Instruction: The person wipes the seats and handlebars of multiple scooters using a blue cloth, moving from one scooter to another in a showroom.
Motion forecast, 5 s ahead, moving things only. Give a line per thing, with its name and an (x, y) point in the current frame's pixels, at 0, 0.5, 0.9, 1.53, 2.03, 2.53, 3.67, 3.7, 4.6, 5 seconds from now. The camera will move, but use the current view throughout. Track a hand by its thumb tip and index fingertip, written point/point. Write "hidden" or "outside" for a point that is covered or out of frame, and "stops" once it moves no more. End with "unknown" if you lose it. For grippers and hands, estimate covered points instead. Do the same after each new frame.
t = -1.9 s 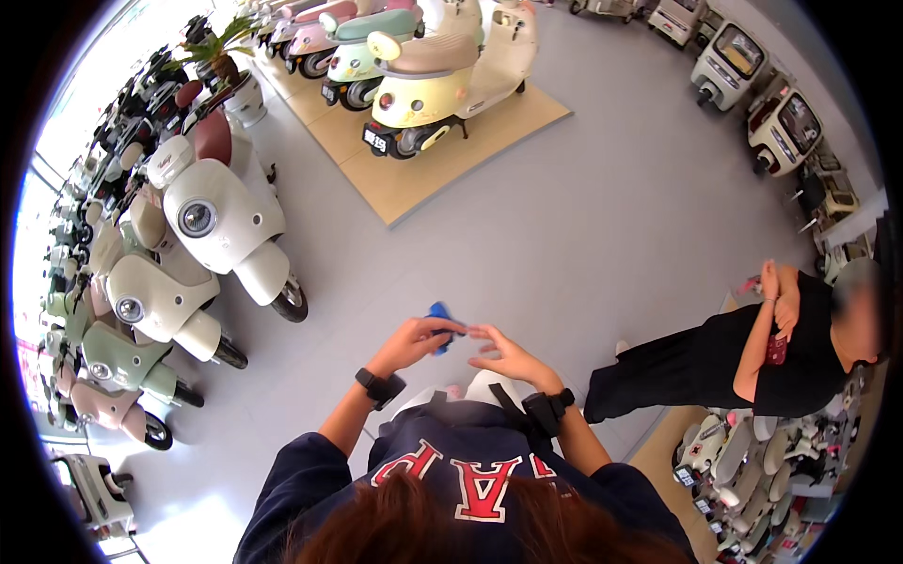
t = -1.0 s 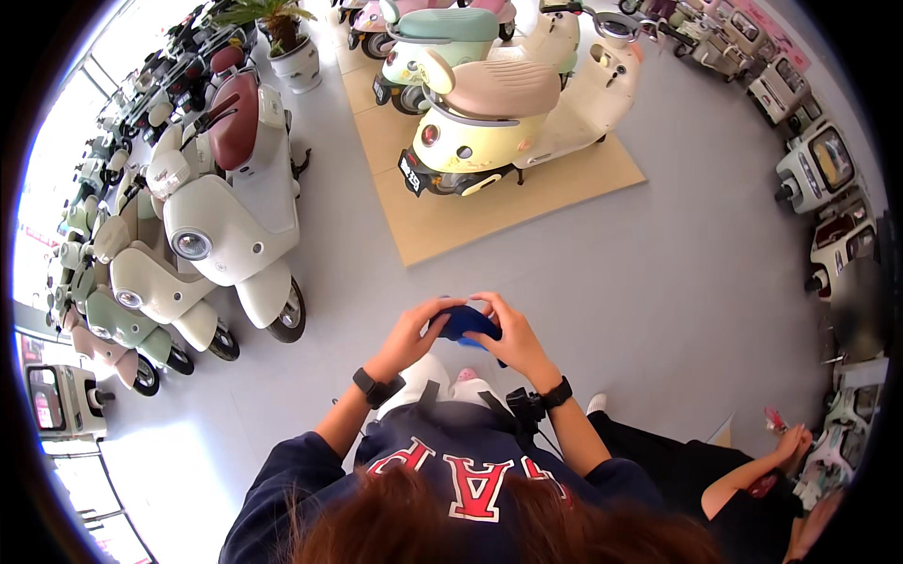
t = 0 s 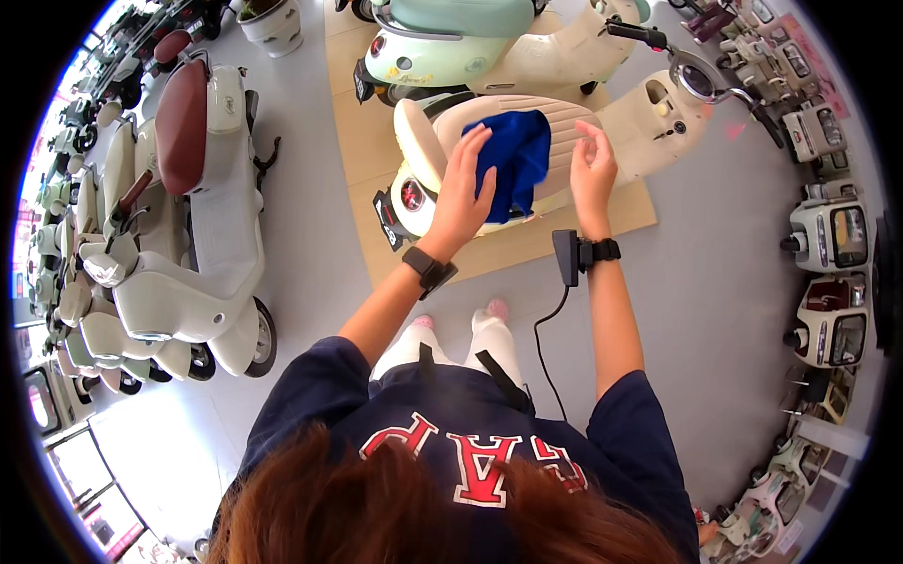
blue cloth: (514, 162) (500, 144) (547, 138) (494, 149) (505, 133) (542, 119) (506, 115) (499, 115) (514, 199) (498, 220)
left hand: (495, 171)/(492, 135) (511, 166)/(504, 142) (546, 155)/(542, 133) (493, 164)/(476, 138) (503, 136)/(494, 112) (554, 129)/(542, 106) (490, 135)/(481, 113) (482, 135)/(471, 112) (506, 238)/(507, 220) (499, 230)/(505, 197)
right hand: (576, 142)/(574, 128) (507, 169)/(506, 142) (544, 154)/(548, 131) (498, 165)/(492, 140) (508, 136)/(507, 114) (555, 120)/(548, 105) (501, 116)/(487, 101) (493, 115)/(478, 100) (529, 243)/(508, 217) (505, 229)/(494, 212)

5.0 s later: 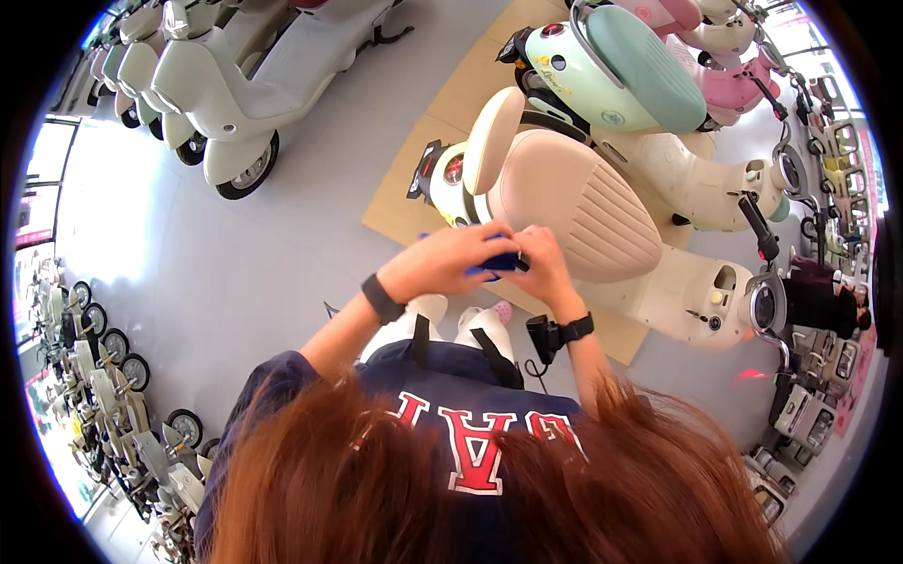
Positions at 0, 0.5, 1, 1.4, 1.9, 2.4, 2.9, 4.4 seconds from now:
blue cloth: (498, 261) (506, 121) (498, 123) (496, 142) (505, 119) (492, 142) (503, 125) (465, 187)
left hand: (489, 272)/(519, 250) (498, 85)/(501, 51) (467, 216)/(473, 178) (501, 102)/(506, 84) (479, 152)/(477, 123) (492, 99)/(503, 88) (472, 130)/(484, 116) (453, 238)/(441, 203)
right hand: (498, 272)/(503, 250) (519, 91)/(549, 61) (479, 196)/(480, 155) (504, 104)/(517, 82) (466, 142)/(474, 115) (507, 95)/(526, 85) (466, 149)/(494, 117) (465, 232)/(479, 199)

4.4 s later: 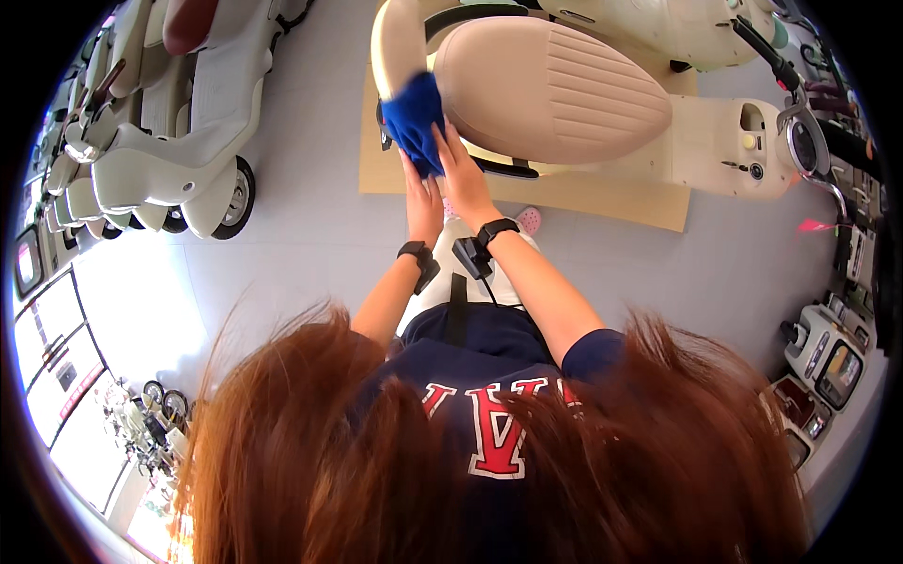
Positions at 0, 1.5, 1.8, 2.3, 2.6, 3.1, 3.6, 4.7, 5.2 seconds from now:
blue cloth: (416, 120) (443, 140) (388, 114) (432, 143) (472, 166) (465, 162) (404, 99) (386, 73) (396, 60)
left hand: (432, 176)/(402, 148) (436, 163)/(439, 151) (373, 126)/(390, 107) (440, 167)/(455, 144) (496, 181)/(501, 161) (469, 173)/(482, 158) (418, 127)/(435, 121) (393, 46)/(391, 21) (385, 35)/(393, 14)
right hand: (439, 164)/(434, 125) (445, 176)/(458, 143) (394, 144)/(403, 112) (470, 173)/(471, 151) (524, 191)/(522, 165) (499, 190)/(501, 162) (427, 134)/(436, 120) (410, 59)/(424, 41) (393, 59)/(418, 43)

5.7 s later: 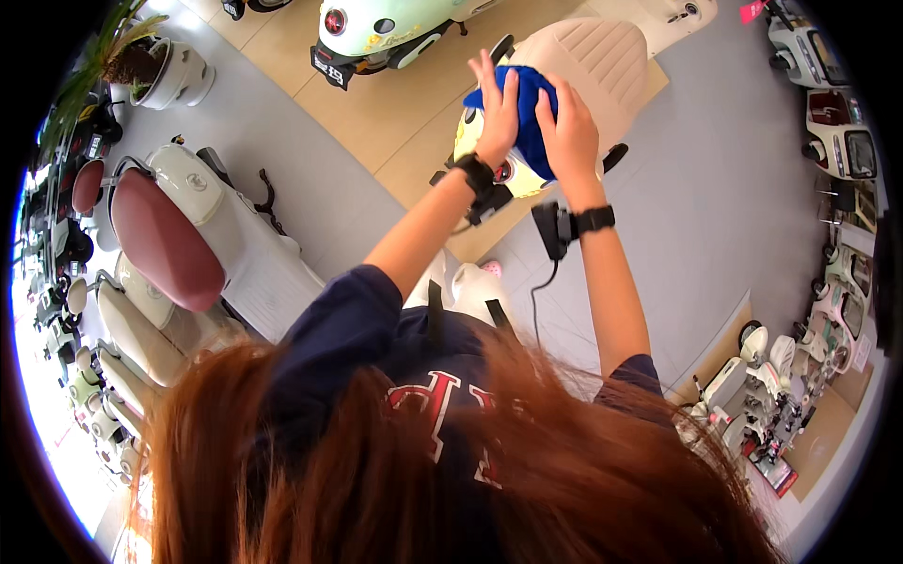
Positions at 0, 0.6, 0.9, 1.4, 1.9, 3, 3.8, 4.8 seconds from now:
blue cloth: (523, 113) (553, 132) (554, 128) (550, 136) (541, 136) (466, 103) (492, 124) (494, 64)
left hand: (514, 75)/(482, 52) (577, 107)/(571, 79) (571, 113)/(570, 87) (559, 143)/(575, 114) (556, 140)/(571, 121) (481, 97)/(494, 85) (481, 137)/(509, 134) (482, 71)/(506, 79)
right hand: (540, 95)/(544, 80) (582, 129)/(586, 115) (580, 129)/(582, 116) (579, 149)/(585, 134) (575, 147)/(577, 137) (478, 121)/(489, 122) (471, 144)/(501, 140) (475, 88)/(493, 79)

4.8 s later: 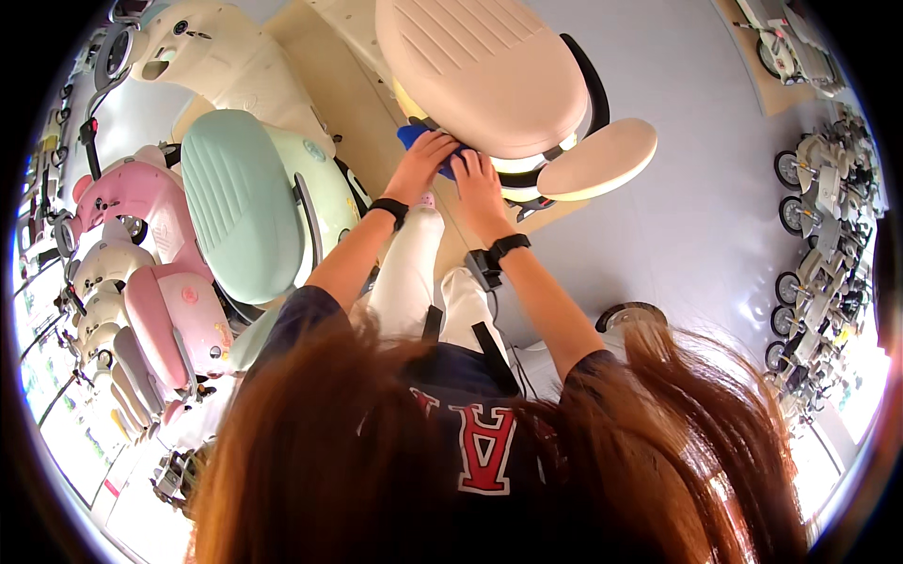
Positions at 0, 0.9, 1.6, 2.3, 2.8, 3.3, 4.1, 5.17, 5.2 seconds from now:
blue cloth: (435, 149) (470, 177) (325, 260) (327, 226) (334, 258) (315, 299) (261, 342) (244, 346) (245, 344)
left hand: (439, 163)/(458, 142) (462, 188)/(481, 163) (337, 260)/(314, 250) (344, 225)/(321, 212) (349, 277)/(326, 257) (319, 309)/(308, 284) (286, 335)/(248, 342) (235, 343)/(223, 334) (234, 340)/(223, 330)
right hand: (462, 178)/(458, 159) (491, 199)/(483, 175) (327, 237)/(308, 246) (332, 197)/(316, 205) (342, 254)/(324, 257) (334, 287)/(313, 288) (283, 345)/(260, 357) (246, 346)/(223, 342) (246, 345)/(222, 339)

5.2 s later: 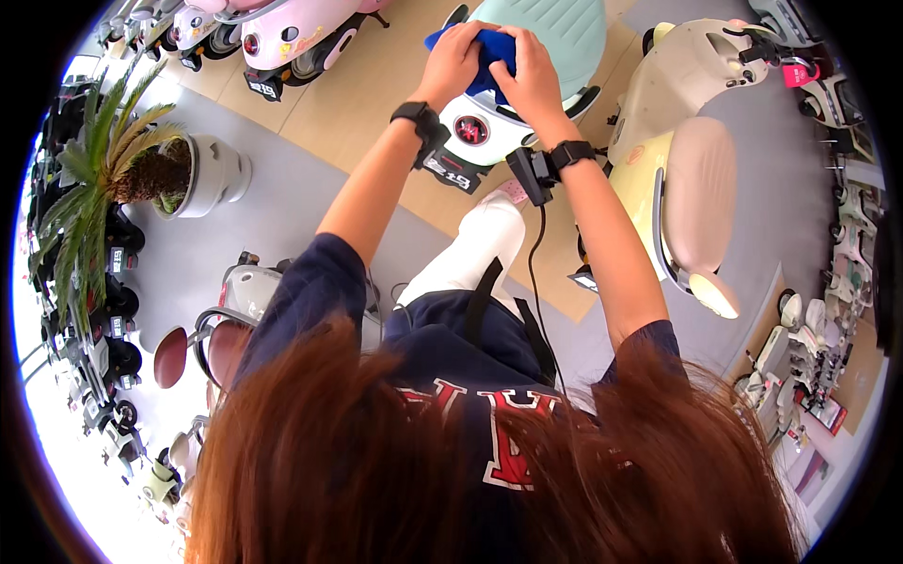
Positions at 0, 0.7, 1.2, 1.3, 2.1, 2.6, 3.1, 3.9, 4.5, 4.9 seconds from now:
blue cloth: (484, 58) (482, 57) (489, 67) (490, 69) (483, 58) (451, 76) (413, 87) (452, 100) (448, 84) (443, 46)
left hand: (478, 43)/(494, 30) (477, 38)/(491, 31) (473, 61)/(498, 50) (472, 64)/(496, 55) (476, 54)/(497, 46) (431, 77)/(461, 73) (420, 65)/(425, 65) (474, 63)/(486, 53) (457, 124)/(480, 112) (444, 50)/(467, 51)
right hand: (493, 60)/(502, 31) (490, 63)/(504, 32) (485, 73)/(508, 53) (481, 74)/(504, 57) (476, 59)/(494, 44) (426, 106)/(448, 83) (413, 99)/(435, 105) (479, 127)/(472, 138) (436, 115)/(452, 103) (425, 72)/(453, 49)

